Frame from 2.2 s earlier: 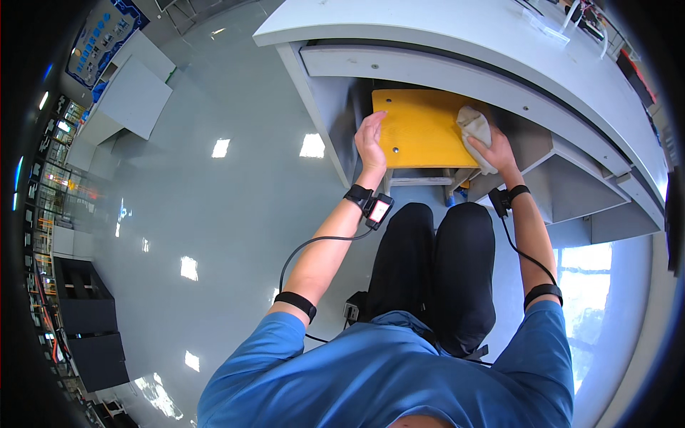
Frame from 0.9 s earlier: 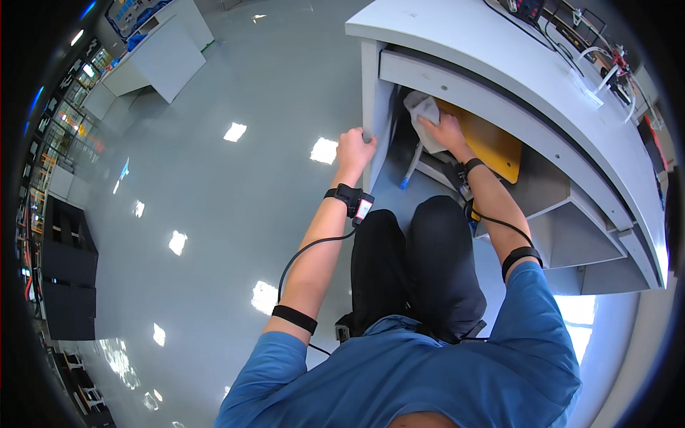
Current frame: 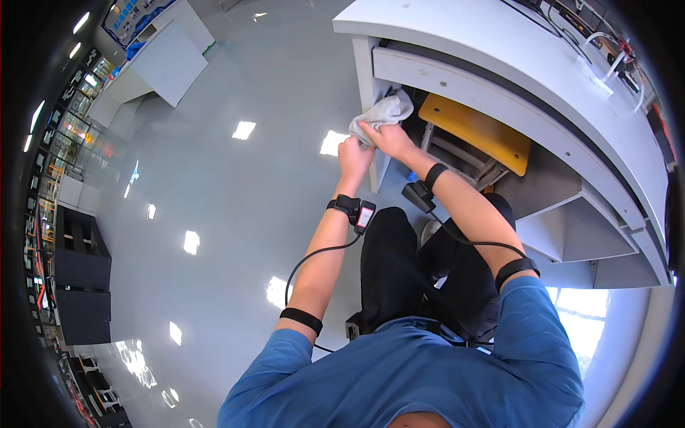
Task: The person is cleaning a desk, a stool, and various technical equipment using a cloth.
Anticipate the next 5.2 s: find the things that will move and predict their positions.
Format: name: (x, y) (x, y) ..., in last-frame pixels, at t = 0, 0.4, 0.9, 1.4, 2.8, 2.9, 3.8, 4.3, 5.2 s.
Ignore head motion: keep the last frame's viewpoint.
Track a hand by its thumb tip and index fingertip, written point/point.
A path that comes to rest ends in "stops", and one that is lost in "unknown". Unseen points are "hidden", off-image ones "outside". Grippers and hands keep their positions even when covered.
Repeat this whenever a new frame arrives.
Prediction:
white cleaning cloth: (381, 114) (371, 106) (382, 114) (383, 118) (385, 113) (389, 156) (391, 136) (380, 115) (375, 165)
left hand: (372, 144)/(363, 140) (363, 149)/(360, 137) (365, 164)/(362, 139) (365, 163)/(357, 140) (352, 170)/(352, 145) (364, 169)/(367, 142) (350, 175)/(357, 147) (352, 162)/(363, 143) (347, 169)/(357, 150)
right hand: (359, 126)/(362, 117) (360, 112)/(359, 104) (367, 122)/(368, 114) (370, 125)/(370, 115) (374, 127)/(382, 108) (389, 171)/(384, 157) (382, 143)/(382, 130) (367, 138)/(389, 102) (362, 180)/(374, 154)

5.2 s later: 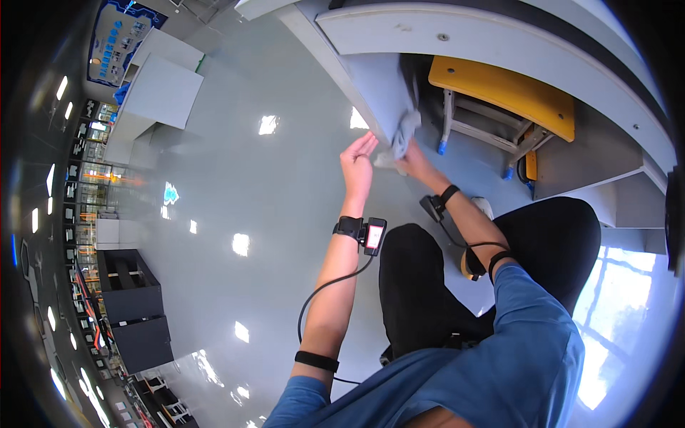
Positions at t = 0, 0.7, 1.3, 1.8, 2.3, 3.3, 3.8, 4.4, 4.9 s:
white cleaning cloth: (401, 140) (363, 86) (397, 114) (436, 41) (516, 60) (554, 74) (647, 148) hidden (659, 187)
left hand: (365, 157)/(371, 131) (386, 131)/(379, 135) (389, 124)/(379, 128) (391, 126)/(379, 130) (392, 119)/(380, 125) (482, 63)/(491, 11) (498, 52)/(482, 5) (485, 41)/outside (487, 37)/outside
right hand: (389, 160)/(397, 128) (346, 90)/(347, 75) (383, 157)/(389, 115) (445, 69)/(446, 36) (497, 90)/(509, 51) (544, 107)/(563, 68) (615, 147)/(634, 134) unknown

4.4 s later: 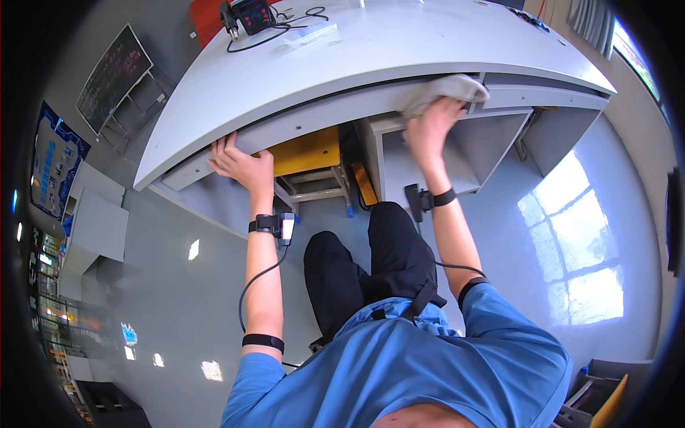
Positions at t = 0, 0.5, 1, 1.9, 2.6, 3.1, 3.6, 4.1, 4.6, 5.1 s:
white cleaning cloth: (447, 95) (444, 120) (401, 129) (415, 161) (381, 190) (378, 169) (451, 169) (478, 111) (463, 135) (313, 251)
left hand: (254, 146)/(232, 133) (257, 141)/(233, 132) (254, 139)/(227, 135) (260, 133)/(226, 132) (263, 132)/(225, 133) (261, 137)/(227, 135) (264, 134)/(231, 133) (249, 158)/(228, 142) (263, 202)/(240, 162) (298, 238)/(347, 263)
right hand: (420, 119)/(442, 95) (443, 147)/(447, 122) (415, 138)/(407, 117) (419, 173)/(423, 151) (381, 194)/(375, 182) (376, 173)/(377, 158) (451, 175)/(453, 156) (473, 113)/(481, 95) (467, 141)/(465, 126) (299, 228)/(333, 220)

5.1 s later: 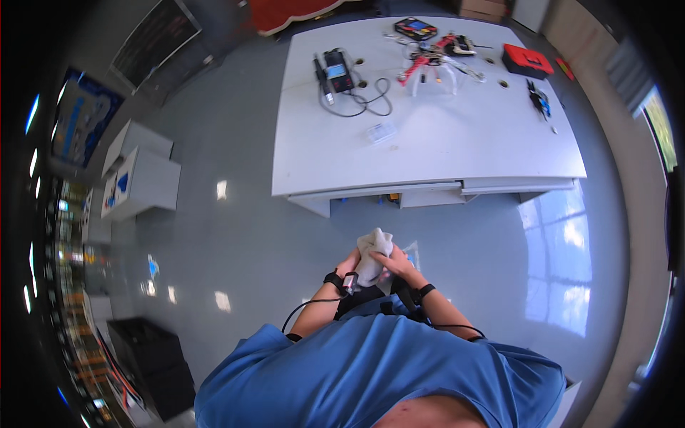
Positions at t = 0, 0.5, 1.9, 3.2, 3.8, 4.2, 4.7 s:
white cleaning cloth: (372, 254) (317, 252) (321, 133) (323, 99) (318, 166) (317, 96) (307, 94)
left hand: (367, 246)/(382, 258) (295, 247)/(312, 242) (251, 167)/(256, 170) (308, 88)/(318, 78) (313, 90)/(320, 80) (307, 93)/(320, 84) (296, 99)/(300, 84)
right hand: (373, 252)/(380, 241) (303, 249)/(312, 246) (311, 142)/(324, 131) (305, 106)/(320, 100) (304, 176)/(318, 166) (307, 108)/(319, 96) (301, 108)/(309, 94)

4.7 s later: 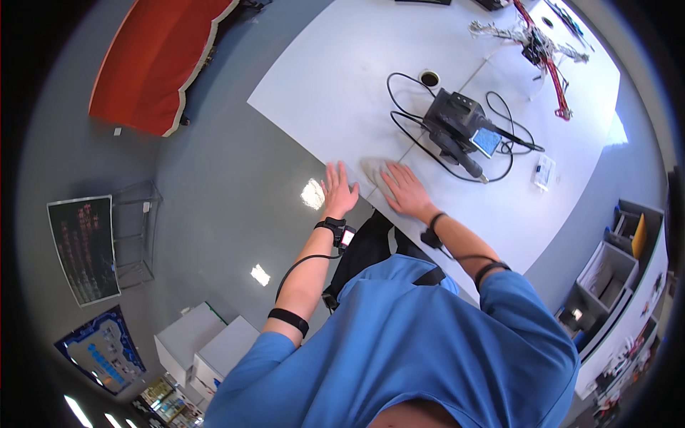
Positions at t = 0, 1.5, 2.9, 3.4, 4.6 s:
white cleaning cloth: (378, 173) (336, 114) (358, 75) (419, 132) (320, 78)
left hand: (358, 185)/(338, 161) (303, 172)/(294, 162) (283, 110)/(272, 93) (287, 96)/(276, 90) (300, 105)/(294, 105)
right hand: (389, 196)/(384, 172) (338, 133)/(343, 110) (354, 89)/(364, 73) (405, 133)/(426, 135) (310, 86)/(323, 73)

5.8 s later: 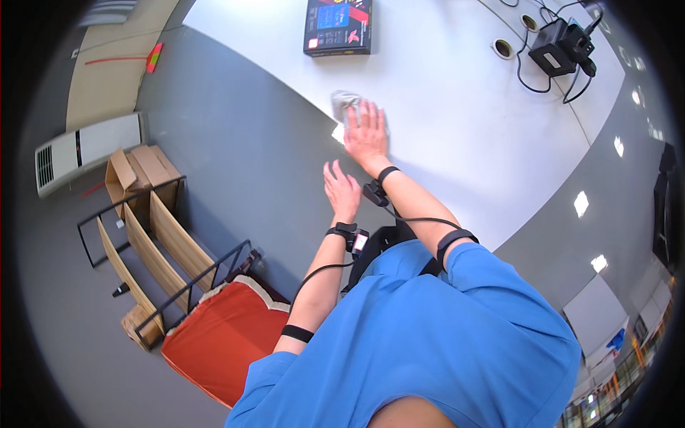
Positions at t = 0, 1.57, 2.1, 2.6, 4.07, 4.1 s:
white cleaning cloth: (348, 108) (443, 119) (458, 59) (333, 56) (369, 46) (360, 40)
black and red charger box: (338, 24) (338, 24) (330, 33) (281, 43) (464, 33) (464, 33)
left hand: (348, 176)/(335, 160) (350, 99)/(321, 78) (360, 72)/(347, 30) (303, 72)/(267, 44) (303, 71)/(288, 56) (304, 71)/(289, 56)
right hand: (347, 130)/(352, 107) (429, 135)/(443, 119) (445, 71)/(464, 62) (331, 77)/(336, 58) (356, 65)/(373, 49) (347, 57)/(363, 40)

